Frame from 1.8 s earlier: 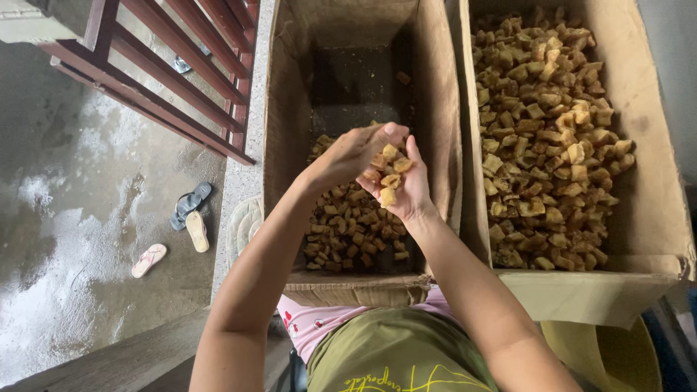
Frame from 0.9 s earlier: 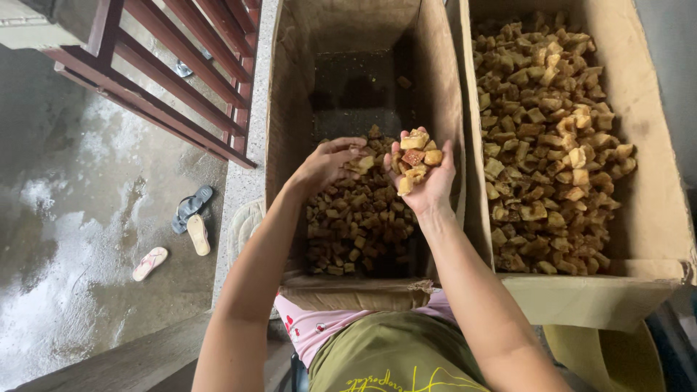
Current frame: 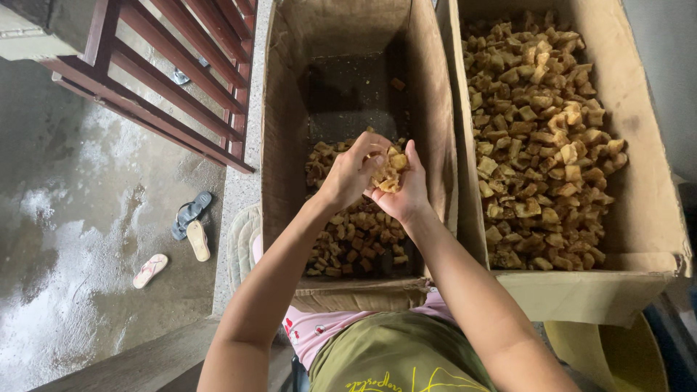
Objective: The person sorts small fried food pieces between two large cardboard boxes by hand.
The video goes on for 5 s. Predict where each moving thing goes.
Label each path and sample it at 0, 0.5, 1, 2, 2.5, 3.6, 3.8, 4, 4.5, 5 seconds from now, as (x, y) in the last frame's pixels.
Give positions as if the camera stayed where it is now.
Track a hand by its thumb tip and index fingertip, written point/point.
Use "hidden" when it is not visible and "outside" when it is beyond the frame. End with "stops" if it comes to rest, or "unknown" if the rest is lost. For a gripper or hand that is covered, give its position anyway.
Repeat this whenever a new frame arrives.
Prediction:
handful of fried food pieces: (390, 169) (374, 170) (373, 168) (565, 119) hidden hidden hidden hidden hidden hidden
handful of fried food pieces: hidden hidden hidden hidden hidden (355, 172) (375, 165) (379, 170) (375, 170) (375, 175)
left hand: (382, 158)/(384, 142) (369, 139)/(360, 136) (359, 145)/(368, 142) (330, 155)/(328, 145) (360, 156)/(363, 144) (362, 156)/(363, 149) (366, 151)/(372, 133) (359, 158)/(375, 140) (327, 129)/(341, 111) (361, 146)/(362, 129)
right hand: (413, 143)/(378, 143) (379, 150)/(369, 148) (381, 148)/(369, 149) (604, 77)/(561, 93) (512, 87)/(505, 97) (406, 140)/(382, 142) (413, 137)/(376, 136) (412, 132)/(372, 131) (397, 140)/(373, 137) (392, 143)/(369, 146)

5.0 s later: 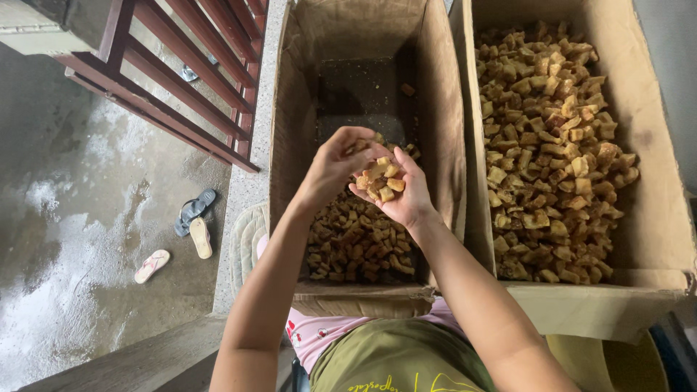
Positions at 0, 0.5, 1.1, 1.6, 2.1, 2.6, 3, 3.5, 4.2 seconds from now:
handful of fried food pieces: (381, 180) (391, 172) (390, 168) (394, 171) (400, 169) (393, 171) (392, 179) stops
left hand: (369, 151)/(370, 133) (376, 179)/(378, 148) (361, 161)/(368, 147) (351, 151)/(357, 130) (342, 231)/(353, 215) (340, 116)/(353, 134) (405, 123)/(406, 134) (386, 152)/(386, 115) (387, 145)/(393, 133)
right hand: (399, 148)/(376, 150) (415, 142)/(384, 139) (433, 140)/(388, 132) (411, 146)/(395, 138) (413, 147)/(405, 137) (417, 150)/(389, 133) (423, 144)/(381, 144) (420, 145)/(380, 146) (417, 143)/(378, 142)

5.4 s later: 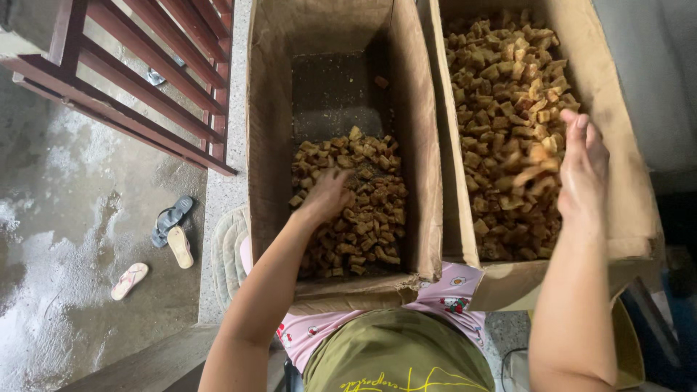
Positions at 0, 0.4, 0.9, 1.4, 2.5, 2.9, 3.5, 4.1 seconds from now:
handful of fried food pieces: hidden hidden hidden (363, 166) (381, 159) (370, 162) (369, 161) (363, 161)
left hand: (352, 189)/(349, 166) (361, 244)/(359, 206) (339, 191)/(334, 184) (340, 139)/(336, 121) (321, 161)/(315, 162) (361, 132)/(354, 135) (355, 140)/(357, 122) (350, 152)/(362, 134)
right hand: (585, 116)/(569, 115) (401, 122)/(398, 128) (393, 142)/(390, 146) (385, 142)/(353, 139) (402, 135)/(378, 134) (386, 145)/(359, 137) (390, 147)/(366, 131) (388, 133)/(356, 139)

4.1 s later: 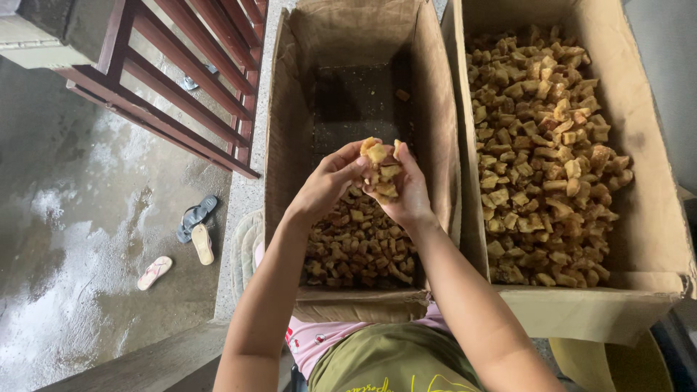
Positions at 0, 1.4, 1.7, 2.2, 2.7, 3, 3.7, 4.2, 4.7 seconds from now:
handful of fried food pieces: (380, 169) (375, 169) (373, 169) (372, 175) (393, 170) (416, 160) (394, 167) (373, 174) (387, 174)
left hand: (367, 159)/(380, 142) (369, 168)/(365, 145) (363, 167)/(360, 143) (356, 157)/(355, 142) (371, 155)/(377, 138) (363, 198)/(348, 167) (315, 144)/(345, 146) (338, 139)/(367, 141) (304, 142)/(320, 143)
right hand: (406, 142)/(374, 147) (381, 159)/(378, 147) (384, 153)/(373, 147) (379, 165)/(374, 154) (416, 149)/(383, 143) (448, 138)/(420, 132) (424, 144)/(395, 131) (399, 159)/(363, 148) (409, 148)/(384, 145)

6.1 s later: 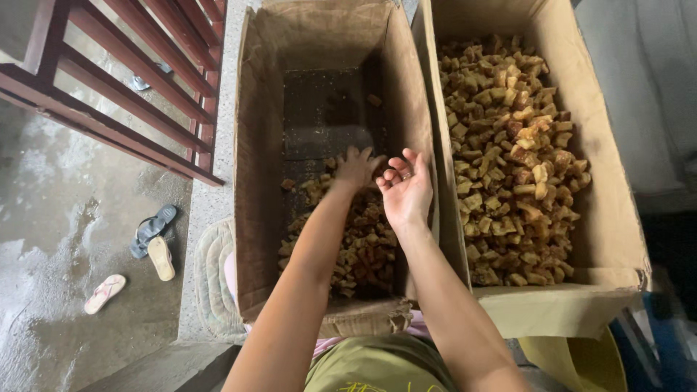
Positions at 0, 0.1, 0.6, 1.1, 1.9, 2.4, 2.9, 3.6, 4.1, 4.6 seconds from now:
handful of fried food pieces: hidden hidden (326, 181) (341, 196) (352, 196) (399, 169) (380, 181) (366, 197) (393, 176) (382, 181)
left hand: (379, 179)/(381, 150) (381, 185)/(382, 158) (299, 152)/(337, 166) (328, 156)/(337, 166) (332, 157)/(365, 168) (333, 185)/(330, 171) (335, 226)/(339, 214) (372, 165)/(375, 165) (343, 189)/(355, 183) (358, 246)/(374, 220)
right hand: (425, 157)/(409, 153) (419, 154)/(405, 155) (382, 162)/(373, 164) (368, 169)/(344, 174) (376, 170)/(341, 168) (420, 149)/(402, 137) (393, 159)/(385, 152) (388, 165)/(355, 167) (411, 153)/(393, 147) (404, 157)/(389, 146)

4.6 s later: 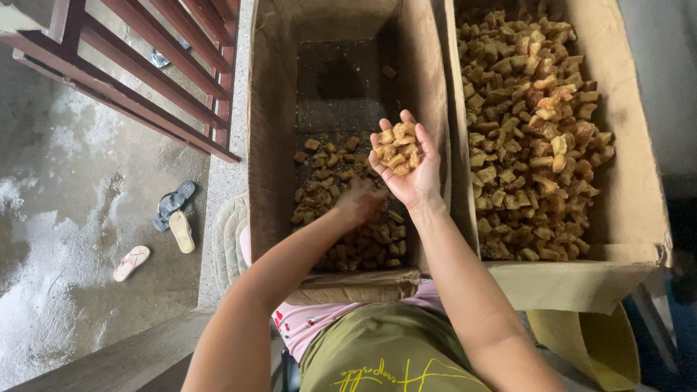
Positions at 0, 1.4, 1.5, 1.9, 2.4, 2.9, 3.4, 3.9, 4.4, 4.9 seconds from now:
handful of fried food pieces: (399, 149) (383, 159) (383, 159) (390, 159) (378, 160) (388, 154) (520, 103) hidden hidden hidden
left hand: (371, 220)/(388, 195) (375, 136)/(382, 117) (368, 140)/(376, 121) (391, 168)/(394, 145) (359, 134)/(365, 105) (372, 155)/(370, 116) (313, 128)/(312, 121) (362, 130)/(365, 119) (400, 183)/(403, 161) (347, 147)/(346, 144)
right hand: (422, 125)/(407, 113) (408, 136)/(375, 123) (409, 134)/(380, 123) (407, 131)/(380, 125) (407, 134)/(376, 120) (417, 130)/(388, 120) (551, 71)/(539, 58) (441, 122)/(429, 118) (448, 123)/(431, 125) (404, 137)/(394, 142)

